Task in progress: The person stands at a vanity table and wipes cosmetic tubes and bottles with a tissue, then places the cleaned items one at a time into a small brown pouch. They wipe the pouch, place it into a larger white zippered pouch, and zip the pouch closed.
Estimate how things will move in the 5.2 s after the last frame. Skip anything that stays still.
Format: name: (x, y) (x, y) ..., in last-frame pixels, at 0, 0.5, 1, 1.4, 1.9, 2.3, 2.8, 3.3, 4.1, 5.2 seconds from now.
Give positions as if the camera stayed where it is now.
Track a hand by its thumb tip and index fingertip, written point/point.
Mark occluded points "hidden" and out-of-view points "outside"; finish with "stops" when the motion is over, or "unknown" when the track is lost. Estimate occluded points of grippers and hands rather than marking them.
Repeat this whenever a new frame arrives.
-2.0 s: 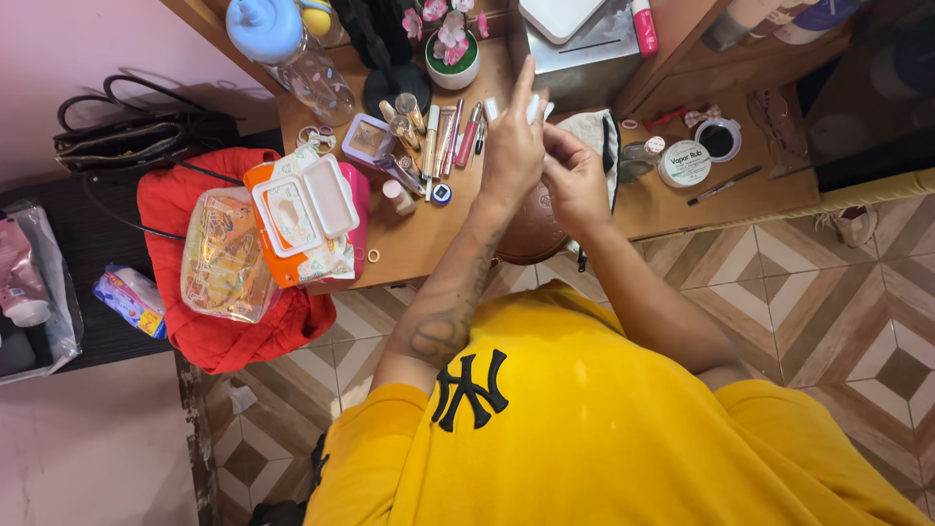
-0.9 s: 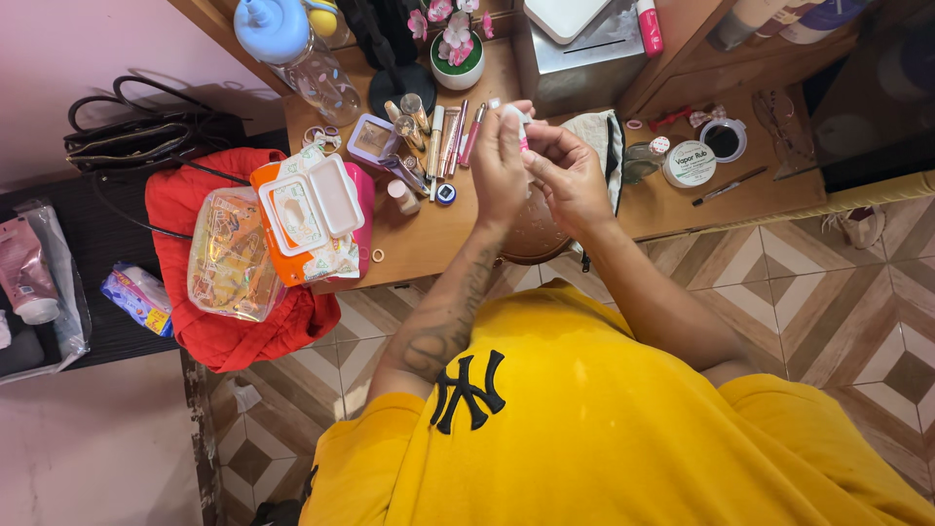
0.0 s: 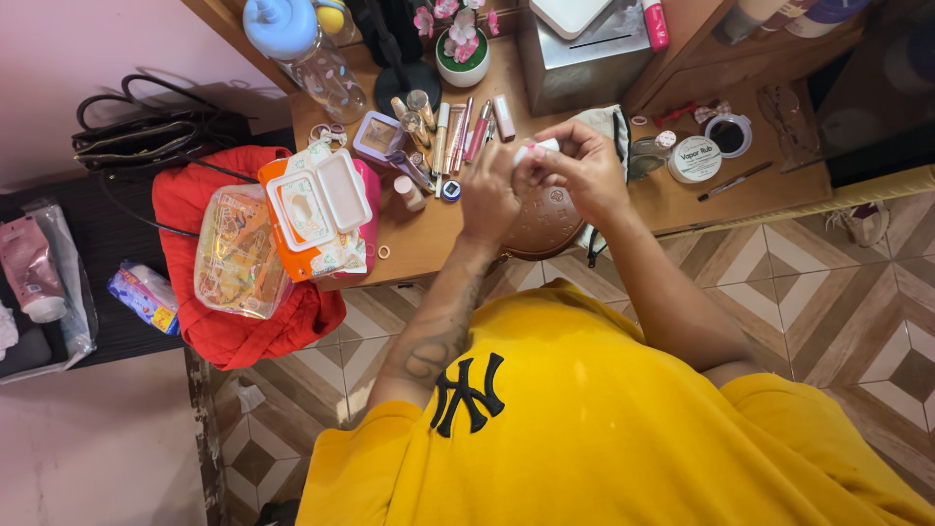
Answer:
white tissue: (523, 155) (517, 168) (473, 142) (520, 154) (523, 123) (460, 109) (556, 226) (482, 183) (489, 188) (558, 129)
pale pink lip balm tube: (541, 149) (529, 162) (541, 155) (531, 152) (532, 147) (552, 147) (591, 185) (566, 194) (518, 189) hidden
small brown pouch: (541, 213) (541, 213) (541, 213) (541, 213) (541, 213) (541, 213) (540, 187) (532, 176) (525, 177) (550, 218)
left hand: (535, 158)/(527, 148) (511, 130)/(516, 157) (441, 121)/(482, 117) (503, 117)/(516, 133) (487, 129)/(512, 104) (432, 95)/(448, 88) (557, 248)/(561, 187) (497, 186)/(484, 158) (507, 192)/(491, 164) (576, 118)/(567, 116)
right hand: (540, 153)/(539, 141) (537, 171)/(541, 159) (568, 152)/(559, 152) (543, 162)/(545, 152) (542, 152)/(545, 143) (561, 163)/(576, 143) (597, 170)/(593, 149) (566, 181)/(562, 165) (559, 136)/(545, 134) (557, 149)/(551, 132)

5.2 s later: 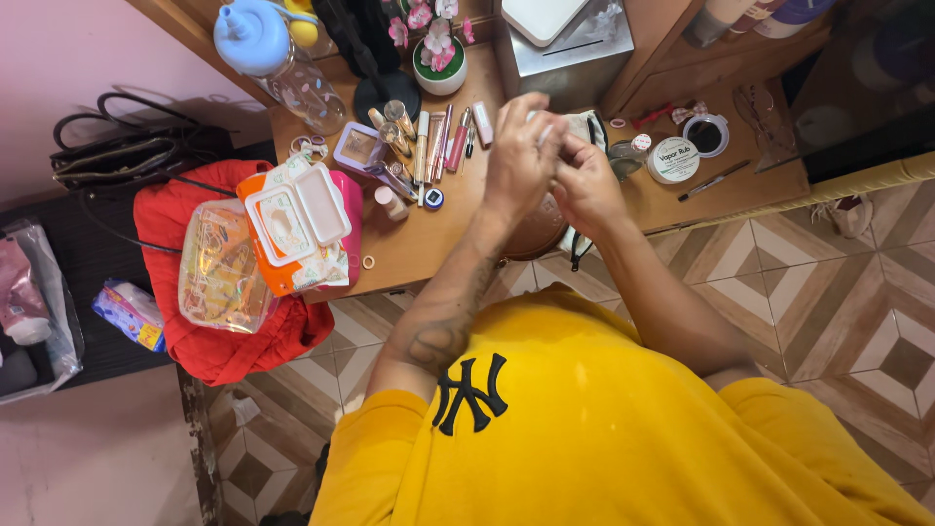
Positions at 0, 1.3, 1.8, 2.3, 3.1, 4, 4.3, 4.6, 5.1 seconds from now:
white tissue: (544, 131) (526, 133) (558, 145) (518, 138) (537, 184) (553, 216) (500, 197) (463, 183) (460, 188)
hot pink tube with white cap: hidden (536, 151) (547, 151) (558, 151) (555, 165) (586, 251) (560, 245) (555, 250) (493, 192)
small brown pouch: (535, 222) (535, 222) (535, 222) (535, 222) (535, 222) (547, 188) (531, 183) (514, 180) (499, 176)
left hand: (561, 120)/(552, 118) (521, 110)/(524, 115) (543, 110)/(554, 104) (482, 122)/(523, 93) (529, 141)/(530, 142) (563, 245)/(540, 178) (513, 204)/(503, 177) (473, 190)/(462, 165) (472, 193)/(460, 165)
right hand: (543, 151)/(537, 135) (546, 152)/(542, 130) (552, 152)/(551, 132) (556, 157)/(558, 110) (548, 164)/(551, 148) (581, 248)/(571, 209) (562, 246)/(547, 199) (557, 243)/(534, 201) (509, 185)/(502, 177)

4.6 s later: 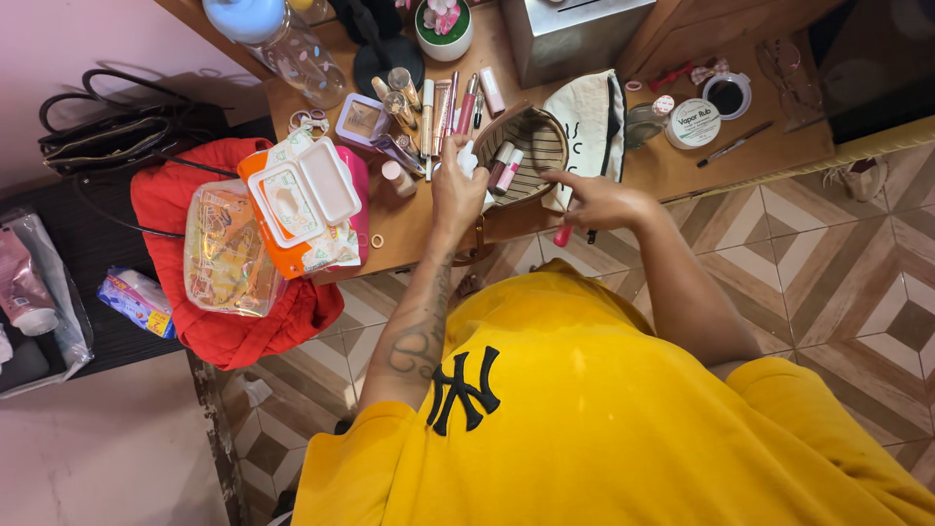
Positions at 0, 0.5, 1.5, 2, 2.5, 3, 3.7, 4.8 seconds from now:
white tissue: (467, 161) (464, 167) (466, 168) (466, 170) (482, 174) (521, 196) (476, 195) (518, 62)
hot pink tube with white cap: (565, 228) (502, 171) hidden hidden hidden hidden hidden hidden
rose lip gloss with gold cap: (467, 107) (467, 107) (467, 107) (467, 107) (467, 107) (467, 107) hidden (527, 136)
small brown pouch: (520, 156) (505, 153) (513, 145) (520, 151) (526, 153) (524, 163) (534, 182) (534, 182)
left hand: (477, 168)/(466, 142) (477, 171)/(464, 142) (480, 170)/(463, 146) (483, 171)/(464, 151) (496, 178)/(482, 155) (522, 200)/(522, 175) (478, 194)/(479, 173) (523, 54)/(525, 15)
right hand: (566, 221)/(542, 178) (514, 162)/(507, 153) (511, 179)/(513, 179) (506, 187)/(510, 152) (506, 196)/(500, 164) (514, 90)/(508, 82) (454, 106)/(459, 84) (536, 148)/(522, 108)

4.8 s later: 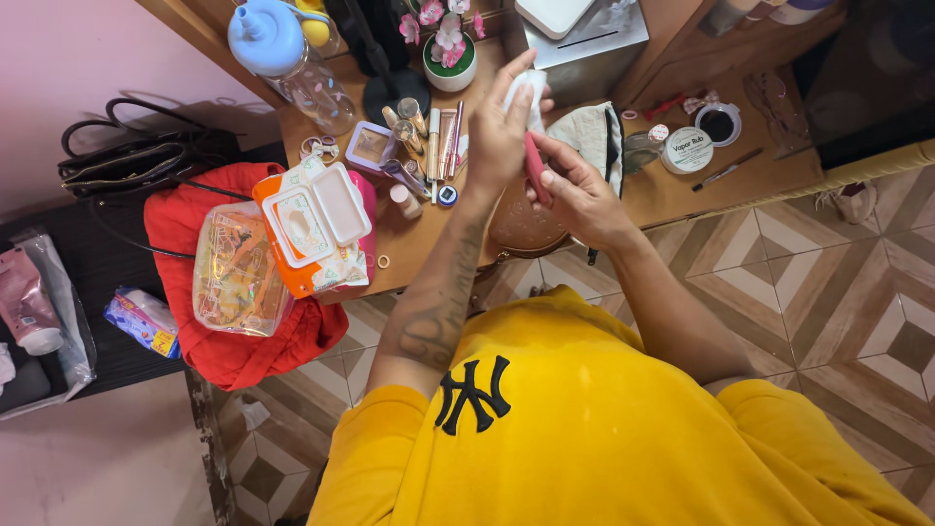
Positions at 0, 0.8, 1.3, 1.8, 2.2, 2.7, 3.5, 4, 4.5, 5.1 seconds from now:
white tissue: (526, 96) (505, 130) (523, 127) (531, 141) (554, 156) (516, 166) (560, 173) (535, 204) (527, 205) (477, 192)
rose lip gloss with gold cap: (535, 164) (531, 159) (541, 148) (539, 139) (545, 147) (554, 159) (589, 156) (656, 133) (572, 244) (542, 165)
small brown pouch: (529, 212) (529, 212) (529, 212) (529, 212) (529, 212) (529, 212) (529, 212) (529, 212) (546, 185) (520, 181)
left hand: (531, 89)/(532, 54) (495, 86)/(529, 110) (511, 115)/(540, 102) (555, 135)/(536, 124) (553, 154)/(541, 152) (517, 148)/(531, 169) (578, 173)/(578, 184) (563, 204)/(539, 193) (552, 226)/(527, 168) (496, 203)/(493, 180)
right hand: (545, 175)/(530, 138) (535, 182)/(530, 146) (561, 166)/(543, 137) (546, 170)/(534, 154) (558, 131)/(549, 136) (571, 127)/(564, 126) (611, 115)/(596, 134) (710, 87)/(689, 109) (582, 207)/(571, 208) (569, 131)/(570, 145)

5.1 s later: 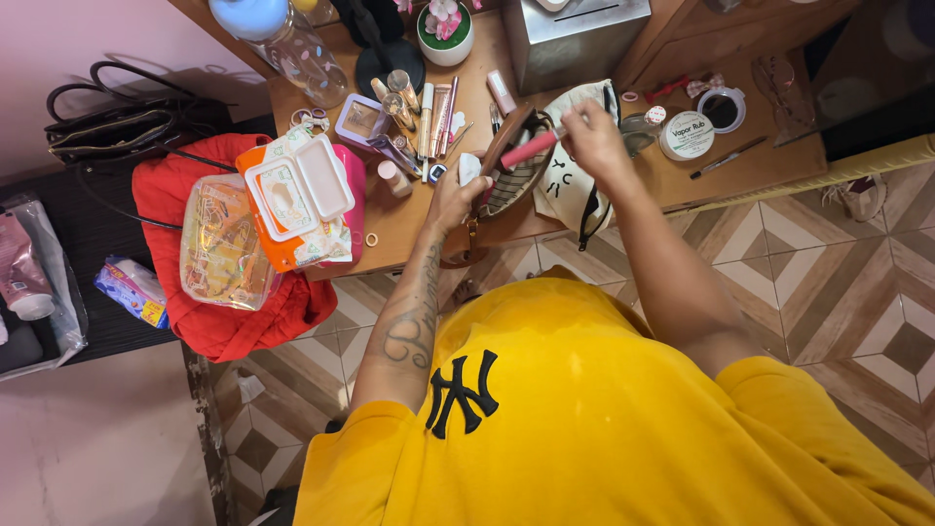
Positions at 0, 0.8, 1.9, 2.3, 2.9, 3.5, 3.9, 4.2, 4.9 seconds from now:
white tissue: (469, 169) (464, 163) (502, 181) (459, 132) (526, 89) (523, 82) (528, 74) (503, 102) (486, 101)
rose lip gloss with gold cap: (536, 145) (495, 176) hidden hidden hidden hidden hidden hidden hidden
pale pink square lipstick: (500, 92) (500, 92) (493, 81) (491, 77) (533, 123) (542, 140) (547, 148) (549, 127) (551, 132)
small brown pouch: (514, 161) (507, 151) (513, 151) (525, 188) stops
left hand: (487, 182)/(485, 158) (482, 176)/(478, 148) (524, 191)/(507, 152) (477, 128)/(473, 111) (521, 49)/(560, 60) (530, 84)/(517, 46) (538, 89)/(528, 47) (502, 69)/(492, 38) (458, 54)/(481, 32)
right hand: (566, 110)/(567, 124) (524, 147)/(522, 149) (483, 88)/(481, 69) (505, 87)/(491, 64) (552, 107)/(530, 100) (541, 90)/(511, 68) (549, 95)/(520, 62) (561, 84)/(541, 49) (566, 99)/(553, 75)

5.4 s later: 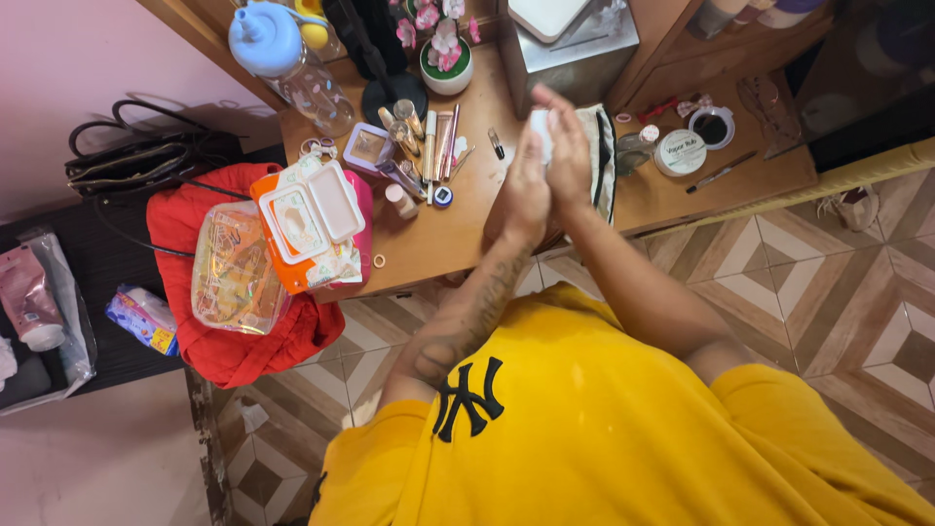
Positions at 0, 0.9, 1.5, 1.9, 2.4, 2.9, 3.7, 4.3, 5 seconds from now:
white tissue: (539, 134) (515, 128) (501, 131) (509, 98) (499, 159) (532, 176) (519, 208) (476, 200) (474, 196)
pale pink square lipstick: hidden hidden (510, 140) (510, 155) (509, 176) (550, 143) (578, 217) (544, 193) hidden
small brown pouch: (526, 210) (526, 210) (526, 210) (526, 210) (526, 210) (526, 210) (538, 185) (520, 179) (520, 169)
left hand: (533, 138)/(546, 115) (521, 111)/(510, 86) (485, 94)/(498, 114) (508, 110)/(508, 101) (508, 128)/(539, 133) (519, 166)/(532, 133) (545, 236)/(532, 190) (485, 190)/(480, 166) (482, 184)/(482, 162)
right hand: (558, 113)/(544, 94) (572, 109)/(544, 71) (514, 159)/(522, 112) (524, 151)/(512, 134) (505, 184)/(497, 161) (556, 140)/(563, 111) (583, 210)/(584, 198) (543, 187)/(560, 172) (503, 176)/(518, 168)

